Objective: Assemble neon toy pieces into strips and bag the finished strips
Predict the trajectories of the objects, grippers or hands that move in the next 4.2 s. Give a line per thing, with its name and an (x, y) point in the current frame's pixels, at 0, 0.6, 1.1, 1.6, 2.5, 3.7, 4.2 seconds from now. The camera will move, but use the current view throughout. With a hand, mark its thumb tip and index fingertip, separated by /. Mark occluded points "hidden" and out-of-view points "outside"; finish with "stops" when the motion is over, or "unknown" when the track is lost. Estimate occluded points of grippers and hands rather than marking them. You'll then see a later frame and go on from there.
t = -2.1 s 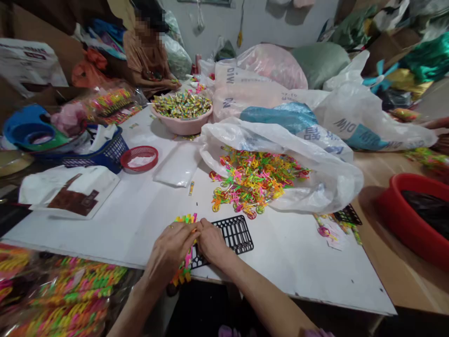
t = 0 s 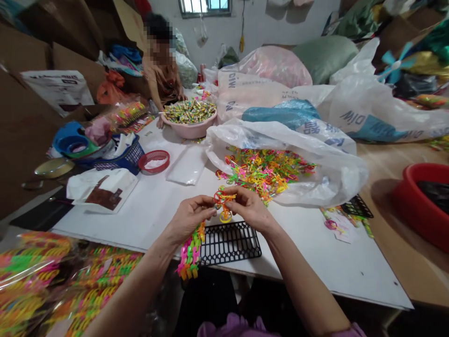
black plastic rack with neon toys attached: (222, 243) (222, 243) (222, 243) (222, 238) (222, 228) (222, 241) (217, 234)
small yellow candy stick: (215, 204) (224, 213) hidden hidden hidden hidden hidden
orange toy bicycle: (224, 201) (228, 210) (213, 196) (212, 215) (211, 245) hidden hidden
green toy bicycle with yellow wheel: hidden hidden hidden hidden hidden (216, 194) (212, 205)
left hand: (217, 211)/(217, 203) (223, 218)/(223, 215) (211, 198)/(210, 192) (177, 241)/(180, 228) (211, 259)/(211, 247) (202, 229)/(206, 228) (212, 214)/(204, 214)
right hand: (224, 204)/(221, 196) (228, 208)/(226, 204) (229, 203)/(228, 201) unknown

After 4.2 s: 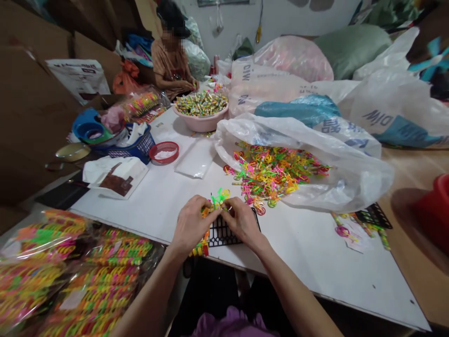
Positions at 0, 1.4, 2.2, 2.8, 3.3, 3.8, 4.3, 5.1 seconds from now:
black plastic rack with neon toys attached: (223, 229) (227, 232) (229, 238) (218, 219) (225, 217) (220, 219) stops
green toy bicycle with yellow wheel: (219, 199) (212, 210) hidden hidden hidden hidden hidden hidden
green toy bicycle with purple wheel: hidden hidden (228, 193) (225, 192) (237, 187) (220, 208) (218, 217) (218, 225)
left hand: (218, 209)/(211, 208) (212, 219)/(215, 217) (217, 222)/(220, 220) (222, 202)/(217, 199) (202, 214)/(201, 209) (199, 229)/(201, 223) (216, 219)/(213, 209) (213, 244)/(201, 220)
right hand: (221, 210)/(221, 207) (215, 224)/(213, 221) (230, 201)/(233, 198) (230, 206)/(229, 203) (237, 199)/(236, 203) (227, 221)/(226, 216) (223, 233)/(221, 226) (221, 242)/(220, 240)

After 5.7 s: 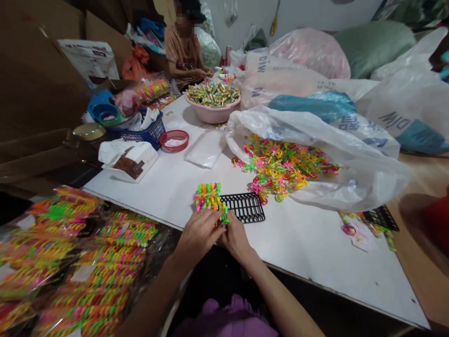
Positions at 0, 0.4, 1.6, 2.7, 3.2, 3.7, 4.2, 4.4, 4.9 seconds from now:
black plastic rack with neon toys attached: (230, 208) (230, 206) (232, 218) (230, 219) (236, 221) (231, 226) (229, 211) (224, 208) (223, 205)
pink toy bicycle: hidden hidden (234, 198) (223, 198) hidden hidden hidden hidden hidden
yellow-orange toy bicycle: hidden hidden hidden hidden hidden hidden (239, 180) (244, 182) (249, 188)
left hand: (224, 226)/(224, 214) (221, 223)/(224, 221) (234, 180)/(231, 190) (226, 204)/(228, 202) (226, 211)/(229, 208) (218, 214)/(223, 210) (217, 200)/(220, 199) (212, 195)/(215, 193) (250, 189)/(245, 186)
right hand: (221, 224)/(217, 219) (223, 226)/(219, 223) (234, 208)/(240, 206) (223, 208)/(222, 205) (268, 189)/(264, 189) (238, 198)/(233, 199) (250, 180)/(251, 182) (252, 182)/(255, 184) (242, 206)/(249, 209)

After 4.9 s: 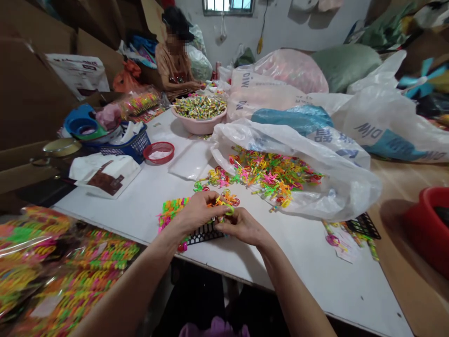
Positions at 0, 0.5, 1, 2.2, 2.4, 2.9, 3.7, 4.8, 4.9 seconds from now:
black plastic rack with neon toys attached: (197, 226) (198, 231) (201, 227) (206, 239) (209, 237) (212, 237) (205, 241) stops
yellow-orange toy bicycle: (226, 206) (219, 222) (196, 244) hidden hidden hidden hidden hidden hidden
orange toy bicycle with yellow-green wheel: hidden hidden hidden (254, 203) (256, 202) (261, 206) (215, 211) (204, 221) hidden
left hand: (226, 207)/(223, 203) (184, 224)/(183, 213) (194, 248)/(197, 235) (170, 258)/(178, 244) (188, 253)/(189, 238) (204, 222)/(205, 221) (222, 217)/(219, 204) (204, 225)/(207, 226) (201, 228)/(207, 225)
right hand: (217, 227)/(226, 228) (207, 233)/(211, 230) (198, 247)/(194, 242) (254, 215)/(250, 213) (255, 211)/(259, 207) (264, 213)/(266, 214) (213, 231)/(220, 228) (213, 223)/(210, 220) (226, 208)/(221, 204)

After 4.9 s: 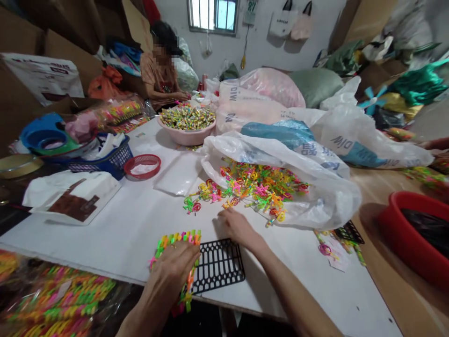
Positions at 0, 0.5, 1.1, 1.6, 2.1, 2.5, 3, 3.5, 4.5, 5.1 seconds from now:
black plastic rack with neon toys attached: (201, 268) (200, 266) (196, 270) (198, 251) (201, 250) (201, 253) (202, 258) (206, 259) (209, 260) (205, 257)
yellow toy bicycle: hidden hidden (224, 218) (223, 216) (214, 242) (207, 266) (202, 259) hidden hidden hidden
pink toy bicycle with red wheel: hidden hidden hidden (216, 203) (216, 203) (216, 203) (216, 203) (219, 206) (224, 212) (207, 231)
left hand: (197, 254)/(202, 250) (197, 249)/(201, 251) (197, 250)/(197, 254) (197, 233)/(198, 233) (192, 272)/(199, 264) (205, 281)/(209, 266) (199, 285)/(208, 278) (196, 244)/(192, 241) (202, 246)/(203, 236) (210, 244)/(212, 238)
right hand: (222, 225)/(215, 222) (199, 192)/(197, 193) (232, 232)/(227, 229) (227, 226)/(230, 225) (204, 257)/(202, 255) (208, 273)/(203, 270) (222, 225)/(218, 225) unknown

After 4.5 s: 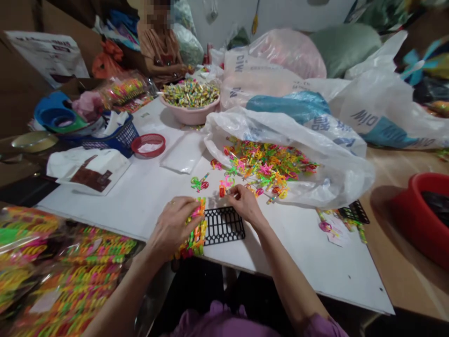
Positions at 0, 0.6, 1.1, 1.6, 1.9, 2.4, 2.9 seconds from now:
black plastic rack with neon toys attached: (208, 227) (206, 226) (201, 233) (199, 210) (199, 214) (200, 216) (203, 222)
pink toy bicycle with red wheel: (224, 188) (208, 204) hidden hidden hidden hidden hidden
green toy bicycle with red wheel: (200, 183) (200, 183) (200, 186) (215, 212) (209, 221) (206, 218) hidden
left hand: (203, 216)/(203, 208) (210, 215)/(212, 211) (202, 218)/(206, 218) (198, 220)/(202, 213) (211, 229)/(211, 218) (209, 230)/(214, 228) (204, 209)/(204, 204)
right hand: (227, 199)/(228, 198) (213, 220)/(207, 216) (208, 179)/(207, 179) (210, 224)/(205, 222) (212, 229)/(207, 227) (211, 236)/(209, 232) (247, 164)/(246, 165)

